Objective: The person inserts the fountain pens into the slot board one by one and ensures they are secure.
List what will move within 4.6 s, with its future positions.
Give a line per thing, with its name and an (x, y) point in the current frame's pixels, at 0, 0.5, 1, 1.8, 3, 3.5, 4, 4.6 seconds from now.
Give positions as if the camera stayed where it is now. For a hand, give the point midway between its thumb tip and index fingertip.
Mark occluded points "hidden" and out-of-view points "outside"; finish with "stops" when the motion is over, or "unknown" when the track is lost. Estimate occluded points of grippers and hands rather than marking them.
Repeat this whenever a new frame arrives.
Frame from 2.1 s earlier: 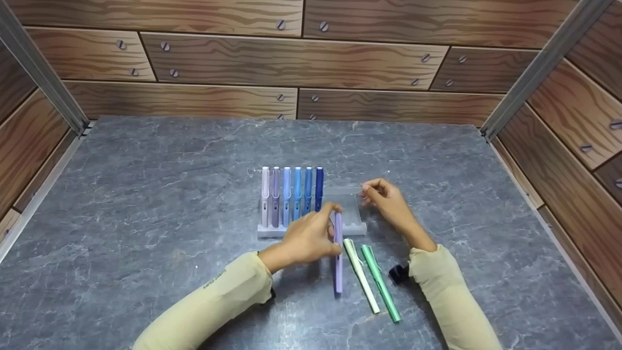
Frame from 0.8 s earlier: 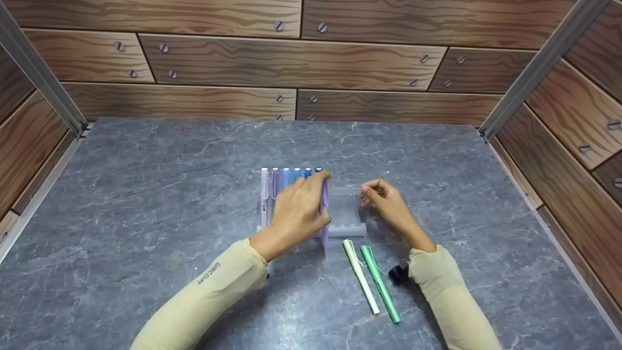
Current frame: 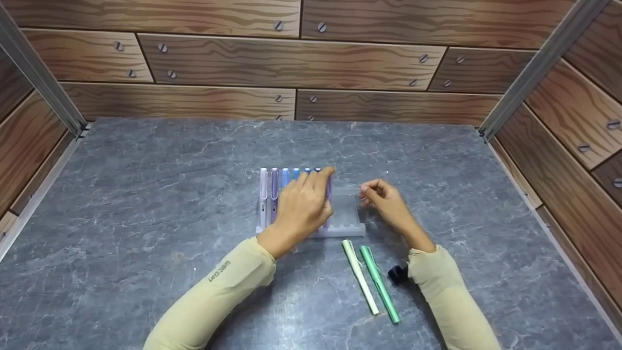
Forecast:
left hand: (334, 186) (336, 188) (337, 191) (338, 189) (364, 239) (364, 254) (359, 262) (361, 265)

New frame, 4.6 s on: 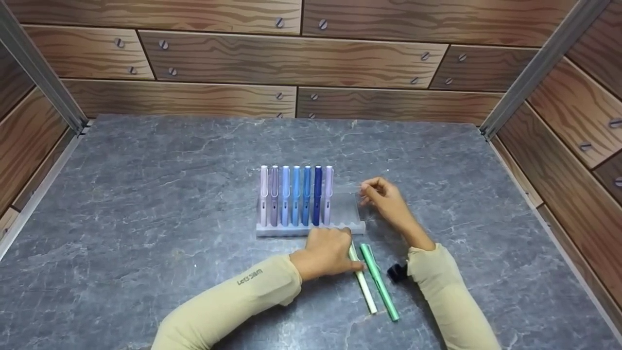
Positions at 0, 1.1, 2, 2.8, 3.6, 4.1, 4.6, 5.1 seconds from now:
pale yellow-green fountain pen: (362, 277) (352, 279) (357, 258) (352, 225) (344, 205) (342, 201) stops
left hand: (361, 263) (361, 262) (371, 236) (367, 208) (358, 195) (354, 192) stops

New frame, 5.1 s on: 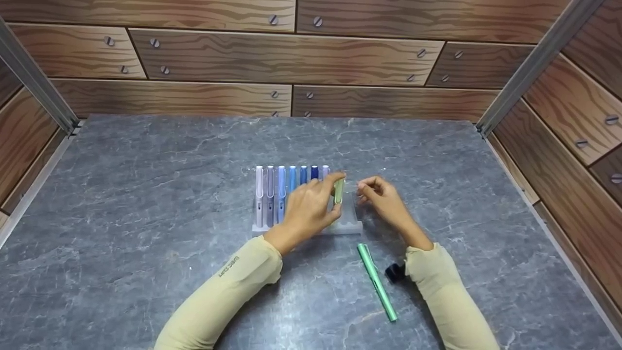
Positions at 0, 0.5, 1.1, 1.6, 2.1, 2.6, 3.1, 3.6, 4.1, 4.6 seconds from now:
left hand: (349, 194) (351, 192) (348, 189) (354, 199) (371, 222) (378, 240) (378, 252) (377, 261) (377, 256) (374, 265)

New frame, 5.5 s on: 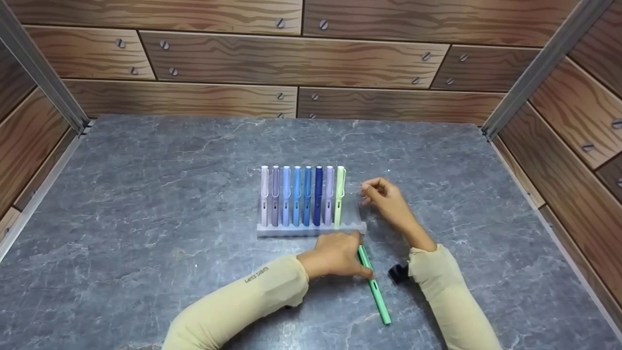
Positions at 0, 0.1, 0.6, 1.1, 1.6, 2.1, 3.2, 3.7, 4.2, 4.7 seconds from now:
bright green fountain pen: (374, 284) (374, 284) (369, 282) (361, 285) (361, 285) (361, 284) (361, 274) (361, 260) (357, 252) (357, 249)
left hand: (372, 267) (372, 266) (371, 262) (372, 259) (372, 265) (372, 264) (373, 255) (371, 241) (370, 233) (372, 228)

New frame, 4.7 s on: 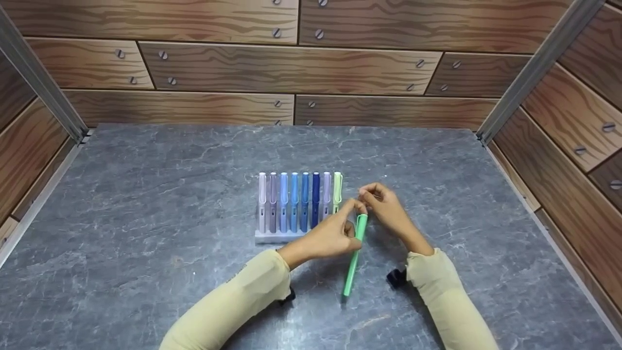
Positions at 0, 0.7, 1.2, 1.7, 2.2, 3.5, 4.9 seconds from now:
bright green fountain pen: (355, 255) (360, 234) (359, 219) (353, 210) (349, 204) stops
left hand: (370, 233) (370, 217) (367, 206) (363, 202) (361, 197) (361, 197) (354, 194)

